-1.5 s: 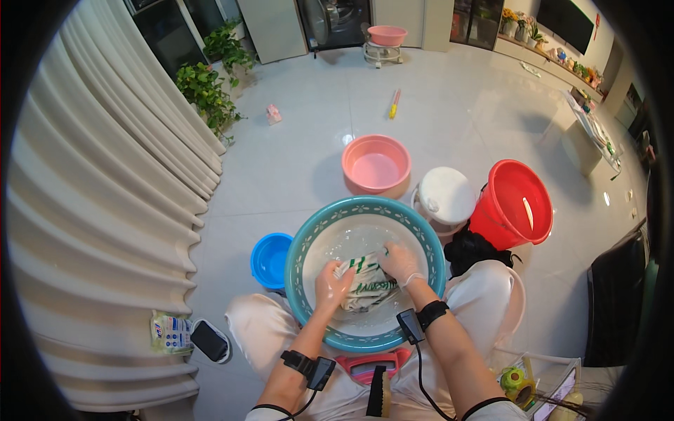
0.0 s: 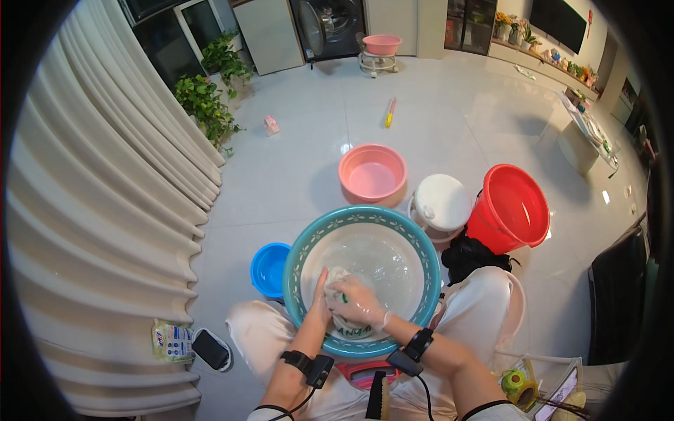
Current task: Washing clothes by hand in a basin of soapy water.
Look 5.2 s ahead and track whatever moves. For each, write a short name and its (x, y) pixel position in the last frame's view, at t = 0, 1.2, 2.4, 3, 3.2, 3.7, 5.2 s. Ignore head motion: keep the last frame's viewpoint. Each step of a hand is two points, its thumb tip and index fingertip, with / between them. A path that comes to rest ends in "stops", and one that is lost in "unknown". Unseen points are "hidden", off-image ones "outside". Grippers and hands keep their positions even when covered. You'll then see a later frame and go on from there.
white garment with green lettering: (345, 305) (364, 292) (361, 294) (363, 288) (357, 295) (368, 278) (355, 290)
left hand: (328, 266)/(345, 266) (357, 325)/(350, 311) (368, 319)/(363, 301) (360, 307)/(358, 298) (362, 297)/(364, 285) (348, 287)/(352, 273) (338, 273)/(336, 270)
right hand: (334, 299)/(333, 284) (390, 269)/(390, 267) (379, 286)/(376, 284) (374, 307)/(364, 295) (375, 290)/(371, 279) (393, 230)/(392, 226) (369, 267)/(371, 255)

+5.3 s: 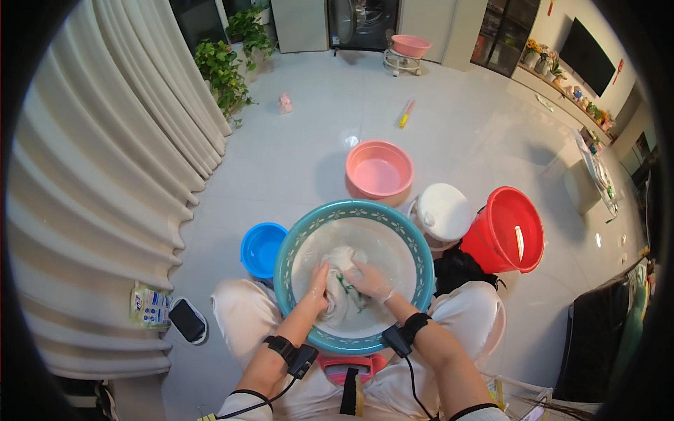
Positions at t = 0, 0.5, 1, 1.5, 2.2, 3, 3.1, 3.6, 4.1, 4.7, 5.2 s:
white garment with green lettering: (342, 284) (344, 296) (342, 280) (345, 302) (350, 281) (362, 259) (358, 261) (348, 282) (346, 297) (351, 267) (364, 268)
left hand: (325, 260)/(328, 259) (335, 264)/(341, 264) (323, 256)/(324, 253) (338, 263)/(347, 269) (355, 274)/(344, 254) (323, 244)/(316, 238) (326, 249)/(314, 236) (326, 249)/(324, 253) (339, 265)/(353, 268) (323, 255)/(312, 236) (342, 275)/(337, 261)
right hand: (346, 271)/(351, 258) (334, 275)/(338, 271) (350, 274)/(353, 262) (337, 280)/(340, 275) (360, 266)/(358, 253) (396, 230)/(395, 217) (384, 244)/(383, 225) (347, 273)/(347, 254) (333, 290)/(337, 287) (380, 247)/(381, 246) (388, 265)/(396, 257)

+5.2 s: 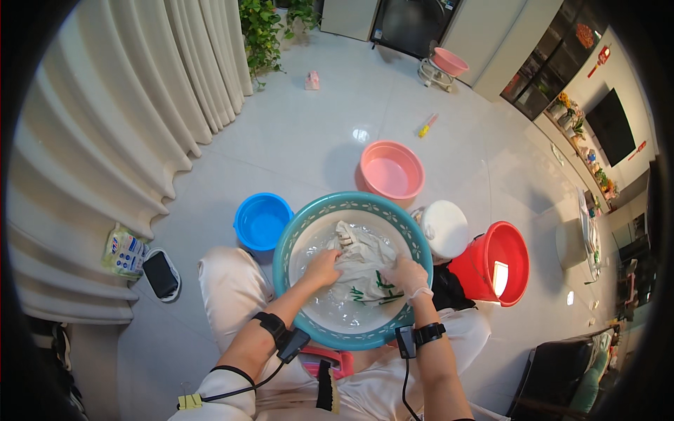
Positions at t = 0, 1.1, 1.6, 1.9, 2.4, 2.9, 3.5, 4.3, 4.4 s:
white garment with green lettering: (364, 264) (362, 276) (387, 279) (397, 270) (373, 266) (348, 269) (341, 273) (356, 276) (358, 277)
left hand: (341, 267)/(339, 251) (351, 248)/(355, 251) (359, 262)/(349, 268) (348, 272)/(341, 254) (332, 259)/(331, 244) (335, 250)/(319, 237) (332, 245)/(354, 255) (331, 253)/(328, 223) (327, 258)/(318, 228)
right hand: (389, 268)/(397, 262) (372, 267)/(370, 257) (428, 254)/(419, 263) (476, 241)/(463, 249) (422, 238)/(422, 239) (347, 283)/(356, 247) (324, 290)/(330, 280) (364, 287)/(367, 284) (371, 272)/(376, 267)

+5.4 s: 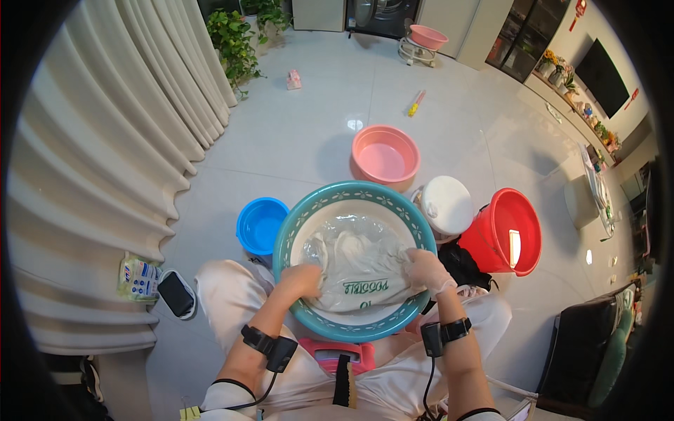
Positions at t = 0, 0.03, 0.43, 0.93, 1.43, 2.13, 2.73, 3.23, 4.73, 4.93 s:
white garment with green lettering: (360, 274) (361, 273) (351, 272) (345, 278) (350, 270) (341, 271) (349, 278) (355, 259) (353, 265) (356, 265)
left hand: (318, 284)/(317, 268) (319, 285)/(319, 268) (342, 272)/(331, 239) (331, 240)/(322, 239) (331, 244)/(344, 247) (327, 235)/(337, 242) (336, 244)/(342, 249) (318, 258)/(319, 241) (347, 264)/(350, 235) (351, 257)/(348, 236)
right hand: (405, 257)/(406, 251) (402, 259)/(404, 253) (361, 274)/(362, 250) (345, 264)/(351, 252) (325, 264)/(329, 259) (340, 271)/(342, 250) (351, 256)/(358, 256) (393, 276)/(397, 267) (362, 282)/(359, 267) (370, 269)/(368, 257)

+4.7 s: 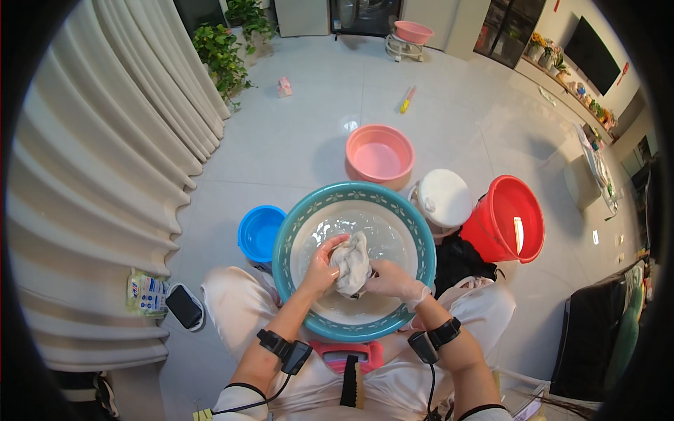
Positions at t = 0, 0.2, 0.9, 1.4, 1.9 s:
white garment with green lettering: (352, 265) (355, 265) (368, 250) (352, 260) (351, 250)
left hand: (346, 264)/(347, 235) (350, 257)/(346, 236) (346, 259)/(345, 237) (357, 279)/(349, 247) (348, 253)/(342, 226)
right hand: (361, 281)/(358, 266) (368, 268)/(366, 256) (402, 226)/(406, 208) (368, 270)/(372, 223) (359, 290)/(357, 246)

